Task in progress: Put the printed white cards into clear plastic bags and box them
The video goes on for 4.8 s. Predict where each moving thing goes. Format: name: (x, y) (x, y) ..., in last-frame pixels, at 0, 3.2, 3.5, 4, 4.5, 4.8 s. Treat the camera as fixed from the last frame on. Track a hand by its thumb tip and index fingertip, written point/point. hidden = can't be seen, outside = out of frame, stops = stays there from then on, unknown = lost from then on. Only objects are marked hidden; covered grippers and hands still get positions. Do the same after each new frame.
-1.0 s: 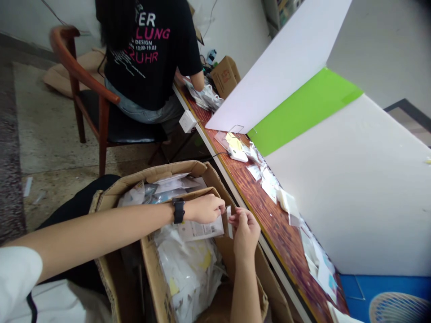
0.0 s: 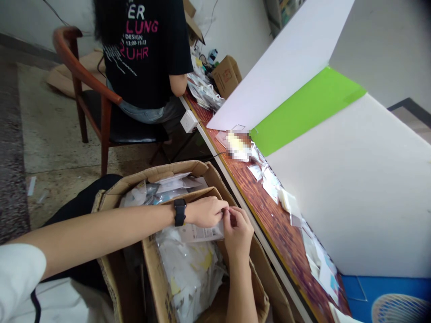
printed white card in clear bag: (204, 231) (209, 214) (210, 212) (211, 211) (215, 215) (217, 220)
white adhesive backing strip: hidden (257, 223) (227, 239) hidden hidden hidden
right hand: (228, 211)/(225, 210) (274, 223)/(268, 224) (240, 229)/(239, 237) (200, 248)/(196, 252) (241, 212)/(248, 202) (234, 213)/(234, 206)

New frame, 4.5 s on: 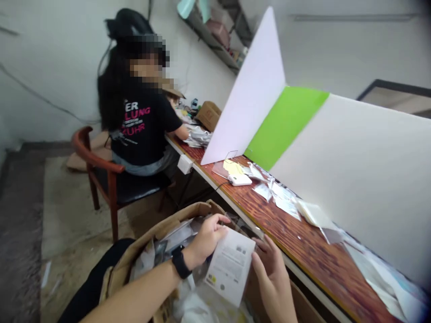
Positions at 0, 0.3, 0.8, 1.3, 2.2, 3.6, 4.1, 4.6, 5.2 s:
printed white card in clear bag: (230, 264) (234, 271) (227, 267) (228, 266) (235, 272) (244, 282) (244, 278) (245, 274) (238, 263)
left hand: (229, 229)/(231, 224) (242, 238)/(240, 231) (237, 233)/(233, 226) (234, 229)/(230, 224) (237, 232)/(232, 227) (231, 242)/(235, 245) (231, 239)/(232, 245) (232, 245)/(235, 241) (241, 237)/(237, 220)
right hand: (257, 253)/(262, 236) (249, 256)/(247, 247) (240, 255)/(236, 245) (250, 248)/(266, 233) (258, 248)/(251, 257) (271, 270)/(265, 265) (274, 262)/(262, 262) (267, 265)/(263, 258) (261, 259)/(260, 248)

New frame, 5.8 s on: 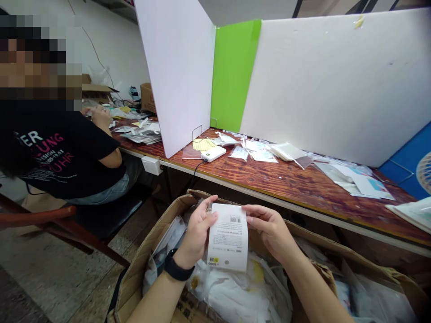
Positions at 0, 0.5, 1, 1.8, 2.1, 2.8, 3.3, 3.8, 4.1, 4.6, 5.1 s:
printed white card in clear bag: (228, 237) (233, 239) (228, 237) (231, 231) (254, 196) hidden hidden hidden hidden hidden hidden
printed white card in clear bag: (238, 153) (238, 153) (238, 153) (238, 153) (238, 153) (238, 153) (238, 153) (238, 153) (238, 153) (238, 153) (243, 163)
left hand: (219, 212)/(217, 197) (225, 215)/(220, 199) (222, 213)/(219, 199) (216, 208)/(217, 197) (209, 204)/(209, 199) (209, 204)/(209, 202) (208, 204)/(212, 202) (205, 206)/(212, 205) (203, 206)/(210, 206) (206, 214)/(214, 216) (209, 219)/(220, 220)
right hand: (245, 217)/(243, 210) (237, 214)/(245, 201) (242, 218)/(244, 204) (249, 212)/(249, 198) (272, 198)/(278, 189) (263, 204)/(262, 195) (253, 195)/(255, 190) (235, 175)/(237, 170) (236, 168)/(239, 163) (239, 167)/(241, 163) (250, 160)/(253, 160)

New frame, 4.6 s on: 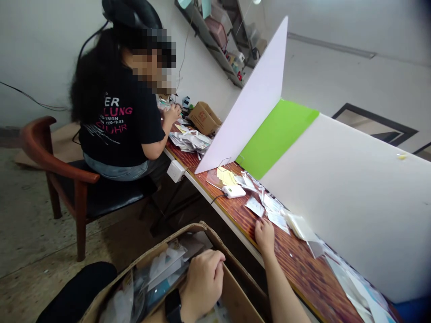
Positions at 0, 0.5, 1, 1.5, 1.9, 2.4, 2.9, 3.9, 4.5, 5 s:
printed white card in clear bag: (255, 207) (264, 219) (261, 242) (233, 294) outside outside outside outside outside outside
white adhesive backing strip: hidden hidden hidden (246, 258) (235, 282) outside outside (217, 322) outside outside
left hand: (218, 260)/(225, 267) (221, 269)/(230, 277) (224, 265)/(230, 264) (228, 257)/(233, 261) (237, 268)/(251, 282) (241, 283)/(242, 306) (240, 287)/(239, 297) (238, 283)/(235, 288) stops
right hand: (255, 219)/(258, 215) (279, 225)/(279, 224) (299, 232)/(300, 229) (268, 276)/(268, 278) (257, 278)/(257, 282) (246, 295)/(236, 299) (245, 298)/(236, 303) (244, 309)/(239, 321) outside outside

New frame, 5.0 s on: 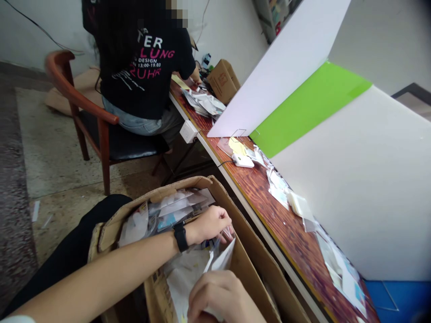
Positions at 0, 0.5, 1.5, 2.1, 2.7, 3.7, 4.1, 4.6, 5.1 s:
printed white card in clear bag: (223, 253) (221, 256) (220, 254) (220, 253) (219, 251) (220, 254) (220, 255) (232, 236) (228, 240)
white adhesive backing strip: (209, 262) (206, 270) (201, 283) (207, 288) hidden hidden hidden hidden hidden
left hand: (234, 222)/(231, 226) (235, 222)/(231, 226) (233, 222)/(231, 226) (234, 223)/(232, 228) (233, 222)/(231, 228) (234, 223)/(233, 230) (242, 222)/(237, 231) (241, 215)/(241, 218) (243, 221)/(241, 223)
right hand: (193, 311)/outside outside (221, 274)/(225, 295) (223, 269)/(225, 290) (203, 282)/(205, 288) (230, 251)/(234, 273) (235, 248)/(238, 263) (262, 229)/(269, 223) (246, 232)/(248, 221)

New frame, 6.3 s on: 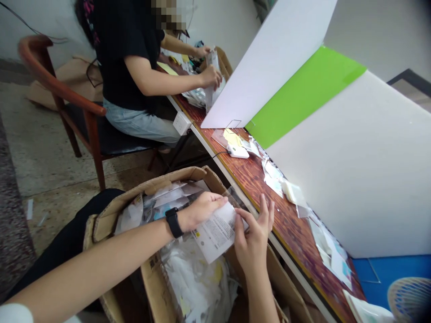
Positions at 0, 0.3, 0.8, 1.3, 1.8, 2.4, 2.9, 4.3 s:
printed white card in clear bag: (217, 231) (218, 227) (225, 236) (229, 247) (232, 243) (234, 238) (229, 226) (261, 209)
left hand: (231, 198)/(225, 210) (228, 195)/(223, 208) (230, 199)/(229, 211) (228, 207)/(228, 208) (223, 208)/(228, 212) (227, 214)/(233, 211) (238, 211)/(233, 191) (220, 189)/(225, 188)
right hand: (239, 216)/(234, 213) (240, 212)/(257, 207) (250, 216)/(245, 212) (255, 226)/(254, 222) (261, 232)/(257, 227) (258, 227)/(257, 221) (251, 221)/(249, 215) (282, 217)/(286, 216)

